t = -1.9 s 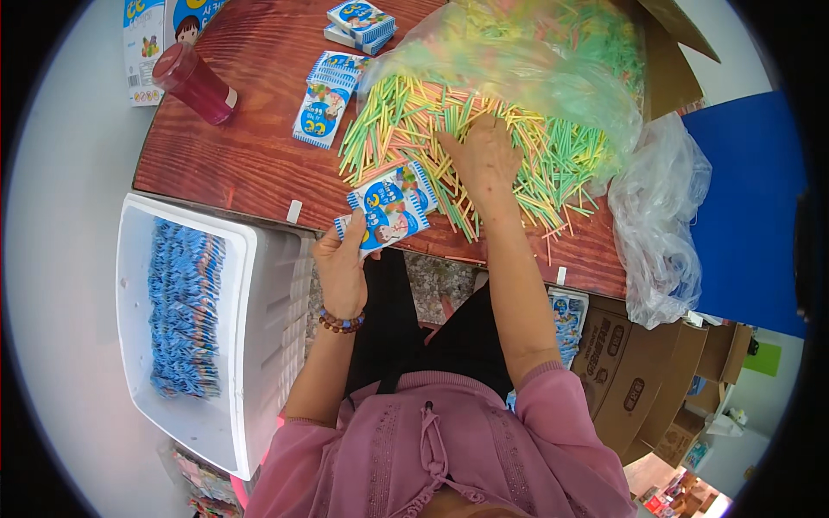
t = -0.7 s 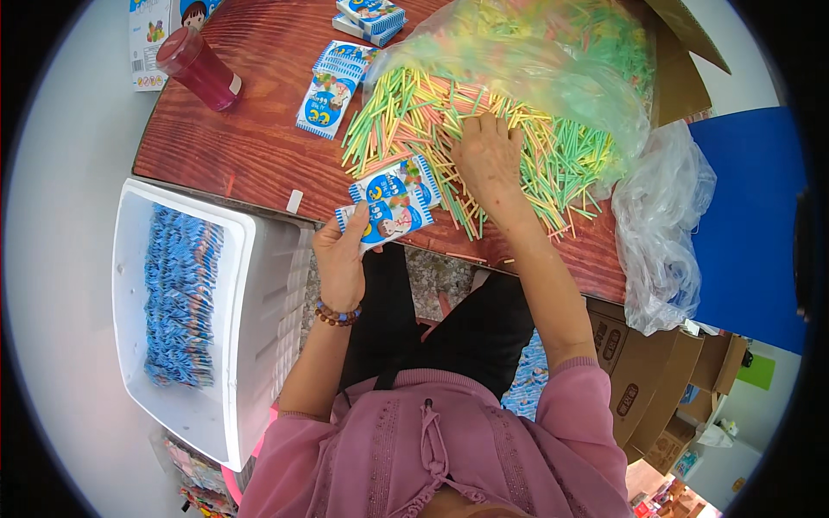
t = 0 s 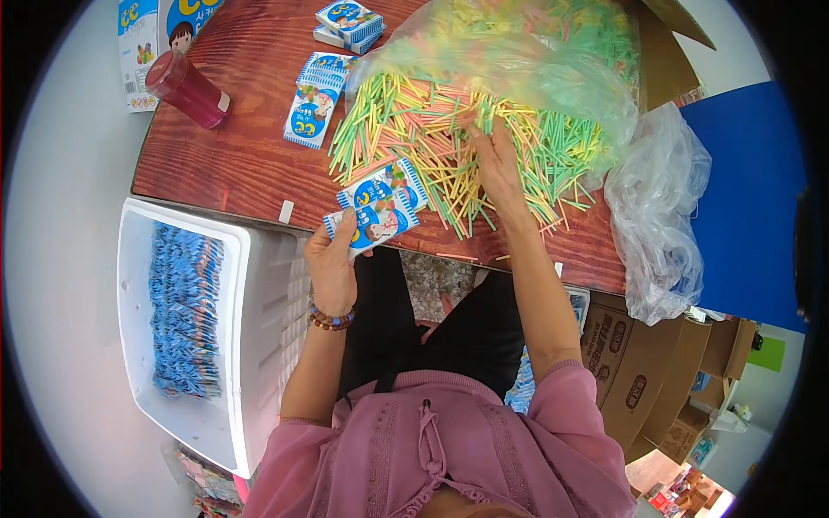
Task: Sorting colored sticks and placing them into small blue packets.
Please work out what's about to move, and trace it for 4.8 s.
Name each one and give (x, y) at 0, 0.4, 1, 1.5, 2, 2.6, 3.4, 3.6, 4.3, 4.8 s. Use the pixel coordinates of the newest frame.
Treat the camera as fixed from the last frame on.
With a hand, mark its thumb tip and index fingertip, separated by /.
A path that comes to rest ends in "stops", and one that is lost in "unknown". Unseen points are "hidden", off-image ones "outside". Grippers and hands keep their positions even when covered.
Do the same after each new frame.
blue candy packet: (373, 224) (365, 227) (410, 226) (452, 217) (449, 215) (425, 191) (388, 173) (366, 172) (303, 128) (303, 128)
bunch of green and yellow sticks: (484, 117) (511, 179) (499, 198) (546, 206) (513, 209) hidden hidden hidden hidden hidden
left hand: (347, 215)/(358, 217) (338, 216)/(350, 216) (375, 213)/(388, 215) (419, 202)/(438, 204) (414, 204)/(430, 192) (393, 187)/(423, 171) (362, 174)/(391, 149) (345, 180)/(352, 161) (344, 186)/(318, 163) (356, 186)/(345, 184)
right hand: (474, 125)/(476, 125) (498, 179)/(494, 174) (490, 196)/(488, 193) (565, 197)/(553, 184) (512, 204)/(500, 186) (458, 179)/(434, 133) (418, 170)/(416, 159) (392, 150)/(386, 146) (378, 121)/(377, 108) (407, 180)/(411, 150)

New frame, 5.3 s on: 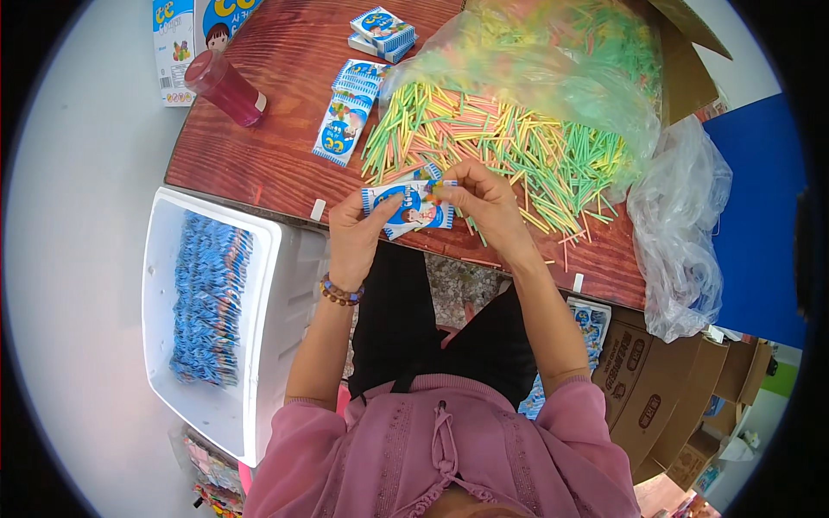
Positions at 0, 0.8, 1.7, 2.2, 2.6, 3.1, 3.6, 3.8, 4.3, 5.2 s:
blue candy packet: (408, 206) (411, 239) (396, 233) (397, 234) (397, 231) (393, 231) (405, 229) (419, 221) (466, 209) (455, 207)
bunch of yellow and pink sticks: hidden hidden hidden hidden (479, 132) (537, 167) (525, 192) (525, 196) (547, 191) (490, 197)
left hand: (397, 202)/(400, 195) (379, 227)/(389, 221) (369, 222)/(380, 222) (372, 223)/(382, 221) (371, 222)/(381, 218) (367, 224)/(376, 219) (369, 218)/(383, 219) (387, 210)/(402, 210) (428, 196)/(445, 195) (424, 195)/(440, 184)
right hand: (443, 189)/(440, 191) (442, 259)/(442, 238) (460, 171)/(473, 148) (473, 151)/(473, 147) (480, 144)/(489, 145) (521, 167)/(508, 164) (514, 194)/(513, 187) (519, 195)/(518, 188) (560, 182)/(547, 168) (497, 198)/(488, 161)

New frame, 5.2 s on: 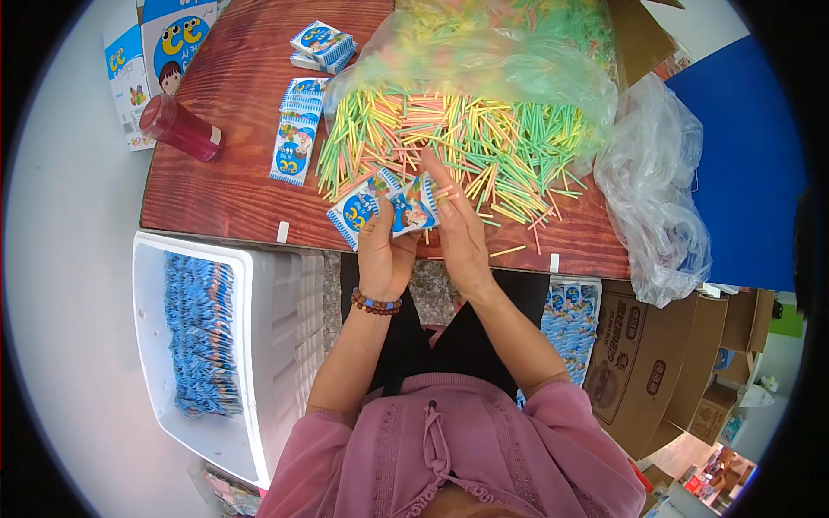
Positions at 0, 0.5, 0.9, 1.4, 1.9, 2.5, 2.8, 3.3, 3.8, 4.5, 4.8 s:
blue candy packet: (411, 208) (404, 209) (399, 216) (400, 218) (405, 215) (405, 212) (390, 205) (365, 202) (308, 177) (289, 157) (289, 157)
single yellow stick: (508, 251) (508, 251) (507, 254) (448, 256) (445, 206) hidden hidden hidden hidden hidden hidden
left hand: (381, 201)/(397, 186) (370, 203)/(390, 188) (368, 206)/(385, 192) (366, 209)/(386, 190) (371, 210)/(389, 191) (375, 207)/(390, 196) (367, 210)/(384, 194) (354, 214)/(324, 182) (300, 186)/(293, 172) (353, 215)/(329, 198) (349, 207)/(333, 202)
right hand: (449, 193)/(438, 156) (496, 199)/(488, 170) (524, 252)/(525, 245) (469, 256)/(470, 250) (476, 211)/(467, 208) (424, 207)/(429, 199) (410, 212)/(410, 202) (389, 188)/(379, 176) (316, 157)/(321, 160) (393, 192)/(399, 167) (392, 191)/(401, 166)

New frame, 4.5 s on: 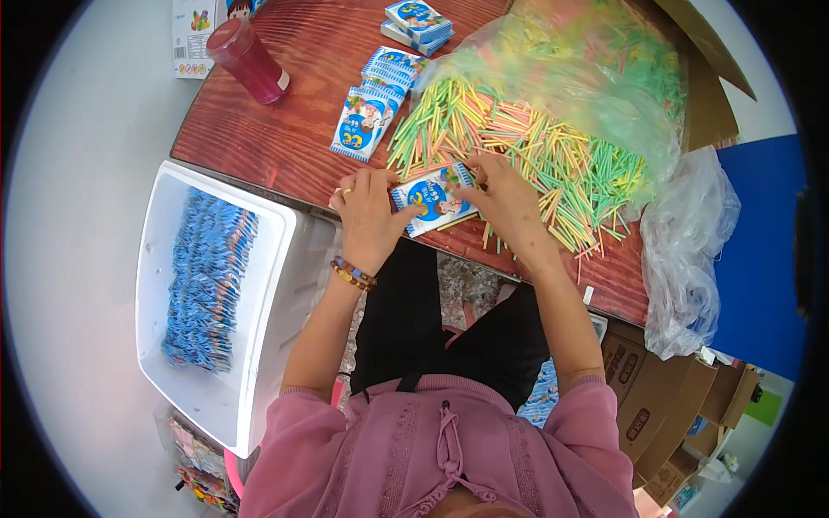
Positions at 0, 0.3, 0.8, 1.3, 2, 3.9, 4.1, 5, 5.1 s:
blue candy packet: (435, 198) (444, 189) (435, 181) (446, 213) (453, 227) (417, 206) (444, 199) (462, 200) (464, 198)
bunch of pink and yellow sticks: hidden hidden hidden hidden hidden (537, 111) (545, 137) (528, 184) (528, 182)
left hand: (413, 201)/(393, 178) (410, 193)/(397, 184) (403, 180)/(388, 163) (418, 206)/(422, 198) (415, 214)/(422, 208) (385, 198)/(403, 203) (408, 189)/(426, 189) (426, 189)/(436, 177) (427, 188)/(438, 176)
right hand: (461, 190)/(472, 166) (460, 188)/(472, 166) (459, 175)/(459, 173) (463, 208)/(469, 221) (471, 229)/(474, 229) (525, 118)/(521, 111) (551, 123)/(534, 116) (540, 173)/(524, 162) (536, 172)/(519, 161)

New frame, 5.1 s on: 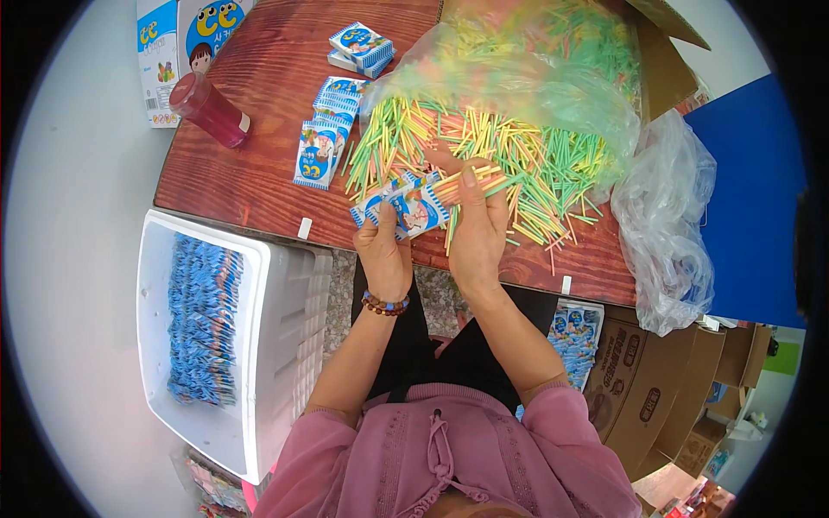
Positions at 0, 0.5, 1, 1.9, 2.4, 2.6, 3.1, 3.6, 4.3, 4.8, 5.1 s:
blue candy packet: (414, 210) (422, 200) (435, 180) (437, 179) (423, 200) (400, 192) (314, 171) stops
blue candy packet: (374, 205) (374, 205) (374, 205) (374, 205) (374, 205) (374, 205) (374, 205) (374, 205) (386, 203) (373, 217) (369, 222)
bunch of pink and yellow sticks: (469, 184) (449, 184) (457, 160) hidden hidden hidden hidden hidden hidden hidden hidden
single green stick: hidden hidden hidden (522, 188) (457, 204) (463, 181) (345, 140) (454, 155) hidden hidden hidden
left hand: (382, 206)/(392, 192) (387, 198)/(396, 188) (407, 180)/(428, 172) (406, 182)/(422, 165) (345, 200)/(344, 172) (385, 197)/(367, 164) (308, 182)/(302, 170) (367, 212)/(343, 193) (368, 207)/(356, 201) (366, 212)/(372, 205) (352, 216)/(360, 210)
right hand: (474, 172)/(458, 165) (476, 167)/(437, 140) (482, 157)/(455, 127) (489, 174)/(479, 158) (447, 189)/(444, 178) (433, 171)/(432, 166) (332, 146)/(343, 154) (452, 164)/(461, 157) (415, 182)/(419, 178) (404, 202)/(419, 212) (414, 204)/(418, 205)

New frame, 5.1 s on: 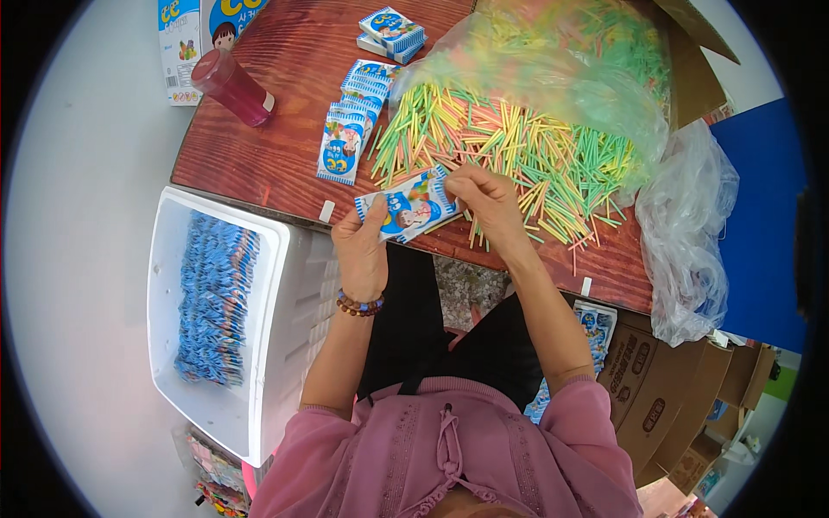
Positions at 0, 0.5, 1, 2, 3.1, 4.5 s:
blue candy packet: (407, 207) (403, 205) (391, 208) (384, 199) (445, 189) (453, 188)
bunch of mixed colored sticks: hidden hidden hidden (485, 112) (488, 167) hidden
left hand: (379, 200)/(388, 195) (376, 195)/(389, 194) (380, 203)/(390, 199) (364, 193)/(379, 188) (408, 184)/(432, 174) (424, 185)/(431, 175)
right hand: (444, 192)/(447, 194) (442, 222)/(433, 207) (453, 113)/(460, 102) (472, 109)/(463, 121) (509, 154)/(475, 142) (508, 169)/(478, 137)

